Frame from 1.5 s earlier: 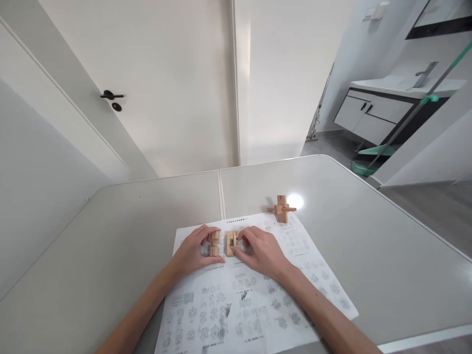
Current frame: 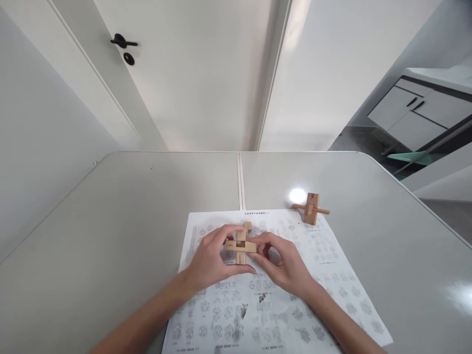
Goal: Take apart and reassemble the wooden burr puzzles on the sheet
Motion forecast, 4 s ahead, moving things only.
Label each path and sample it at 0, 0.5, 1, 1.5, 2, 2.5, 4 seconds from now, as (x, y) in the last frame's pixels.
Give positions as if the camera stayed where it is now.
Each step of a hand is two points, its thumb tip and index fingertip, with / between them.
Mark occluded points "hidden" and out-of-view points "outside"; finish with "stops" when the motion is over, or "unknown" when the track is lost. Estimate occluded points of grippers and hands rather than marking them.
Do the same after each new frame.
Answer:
light notched wooden bar: (241, 252) (244, 255) (236, 236) (235, 234) (236, 234) (236, 236) (246, 254)
light notched wooden bar: (241, 246) (245, 243) (234, 227) (233, 225) (234, 226) (234, 227) (250, 240)
light notched wooden bar: (248, 227) (248, 227) (248, 227) (247, 235) (256, 231) (260, 228) (247, 246)
left hand: (256, 275)/(245, 233) (257, 279)/(248, 235) (245, 250)/(232, 222) (243, 243)/(231, 219) (244, 245)/(232, 220) (244, 245)/(232, 220) (254, 266)/(248, 232)
right hand: (254, 254)/(252, 249) (256, 249)/(253, 244) (252, 249)/(253, 236) (252, 248)/(254, 244) (262, 239)/(260, 232) (260, 238)/(261, 230) (255, 246)/(253, 249)

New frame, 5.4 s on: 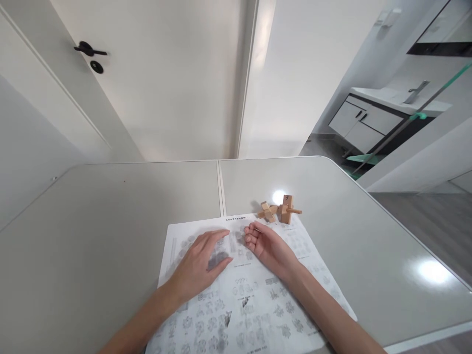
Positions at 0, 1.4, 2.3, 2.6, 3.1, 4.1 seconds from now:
left hand: (228, 257)/(232, 236) (227, 257)/(235, 244) (227, 258)/(235, 244) (227, 258)/(235, 244) (227, 258)/(235, 244) (214, 243)/(217, 232)
right hand: (255, 219)/(254, 229) (252, 224)/(253, 232) (252, 224)/(254, 232) (252, 224)/(254, 232) (253, 224)/(254, 232) (302, 203)/(298, 208)

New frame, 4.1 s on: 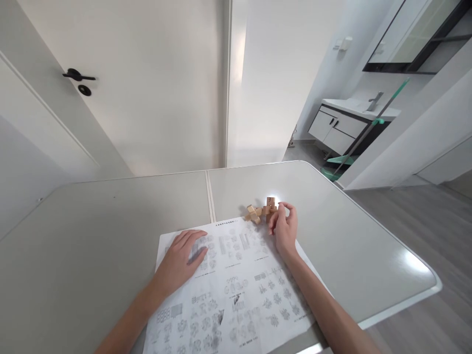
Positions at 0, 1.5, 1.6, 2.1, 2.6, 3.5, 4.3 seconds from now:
brown notched wooden slat: (271, 208) (226, 234) (221, 237) (217, 242) (219, 244) (211, 252) (209, 249)
brown notched wooden slat: hidden (223, 243) (219, 247) (217, 253) (221, 255) (214, 264) (213, 261)
brown slotted wooden slat: (266, 212) (218, 233) (216, 239) (221, 246) (215, 248) (209, 257) (212, 253)
left hand: (205, 249)/(208, 237) (204, 251)/(207, 229) (205, 251)/(207, 226) (208, 252)/(217, 231) (218, 269)/(216, 232) (221, 277)/(215, 238) (220, 272)/(213, 233)
right hand: (281, 204)/(279, 209) (238, 234)/(232, 229) (234, 238)/(228, 235) (229, 240)/(223, 241) (229, 239)/(224, 241) (224, 247)/(220, 250) (237, 228)/(238, 229)

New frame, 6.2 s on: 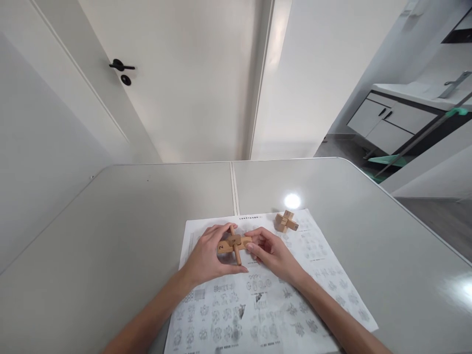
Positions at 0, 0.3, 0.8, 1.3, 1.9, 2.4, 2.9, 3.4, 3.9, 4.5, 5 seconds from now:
brown notched wooden slat: (235, 241) (235, 241) (236, 235) (235, 236) (235, 236) (237, 233) (234, 235) (239, 240) (225, 233) (223, 232) (231, 242)
brown notched wooden slat: (237, 254) (238, 254) (237, 248) (237, 249) (237, 250) (238, 249) (236, 249) (241, 256) (253, 234) (242, 247) (244, 244)
brown slotted wooden slat: (233, 245) (233, 245) (235, 240) (239, 240) (239, 241) (240, 239) (238, 240) (246, 251) (231, 236) (227, 235) (236, 249)
left hand: (246, 274)/(239, 230) (247, 276)/(240, 228) (244, 262)/(236, 219) (224, 232)/(236, 222) (226, 233)/(238, 225) (226, 233)/(232, 228) (231, 237)/(230, 238) (235, 242)/(235, 247) (219, 225)/(219, 233) (219, 222)/(219, 234) (228, 231)/(225, 244)
right hand: (249, 244)/(246, 240) (249, 244)/(246, 240) (249, 240)/(247, 238) (249, 240)/(248, 237) (248, 240)/(247, 238) (249, 239)/(248, 237) (246, 243)/(246, 236) (238, 279)/(243, 226) (247, 252)/(255, 217) (239, 265)/(241, 224) (249, 251)/(242, 248)

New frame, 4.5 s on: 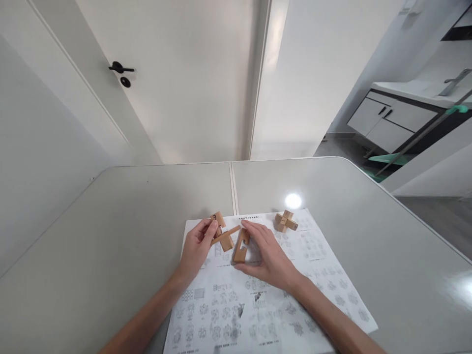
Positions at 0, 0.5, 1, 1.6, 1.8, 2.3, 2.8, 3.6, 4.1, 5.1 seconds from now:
brown notched wooden slat: (222, 232) (230, 242) (218, 230) (230, 248) (230, 251) (230, 248) (230, 254) (213, 242) (194, 234) (184, 233)
brown notched wooden slat: (241, 247) (242, 244) (242, 244) (242, 244) (242, 244) (242, 247) (243, 247) (220, 239) (201, 233) (195, 232)
brown slotted wooden slat: (226, 235) (235, 249) (227, 271) (255, 248) (255, 249) (256, 250) (254, 250) (228, 234) (210, 230) (206, 230)
left hand: (218, 222)/(218, 234) (227, 230)/(224, 244) (214, 219)/(212, 233) (228, 236)/(229, 226) (227, 238)/(231, 229) (243, 262)/(241, 231) (249, 280)/(247, 230) (230, 246)/(229, 221) (212, 241)/(215, 228) (176, 293)/(169, 263)
right hand: (239, 264)/(240, 224) (248, 250)/(241, 248) (242, 263)/(235, 265) (258, 230)/(254, 230) (259, 232)/(254, 232) (260, 234)/(255, 233) (256, 235)/(252, 232) (254, 240)/(248, 232) (253, 240)/(248, 232) (271, 280)/(266, 283)

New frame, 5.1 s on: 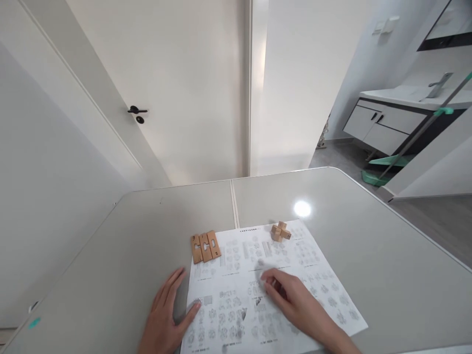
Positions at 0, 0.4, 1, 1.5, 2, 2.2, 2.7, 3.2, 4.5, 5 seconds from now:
light notched wooden bar: (280, 232) (280, 232) (280, 232) (276, 228) (251, 251) (238, 267) (233, 276) (237, 278) (239, 279) (249, 296)
left hand: (191, 300)/(185, 273) (188, 293)/(184, 270) (187, 289)/(183, 269) (187, 289)/(184, 270) (216, 272)/(218, 256) (235, 274)/(242, 247) (237, 299)/(240, 256) (244, 304)/(245, 254) (249, 312)/(250, 262) (254, 332)/(263, 264)
right hand: (268, 284)/(265, 288) (280, 299)/(275, 302) (282, 283)/(279, 284) (281, 233)/(285, 236) (262, 256)/(264, 259) (250, 273)/(251, 274) (243, 277)/(241, 284) (248, 280)/(247, 279) (249, 282)/(248, 296) (259, 280)/(270, 317)

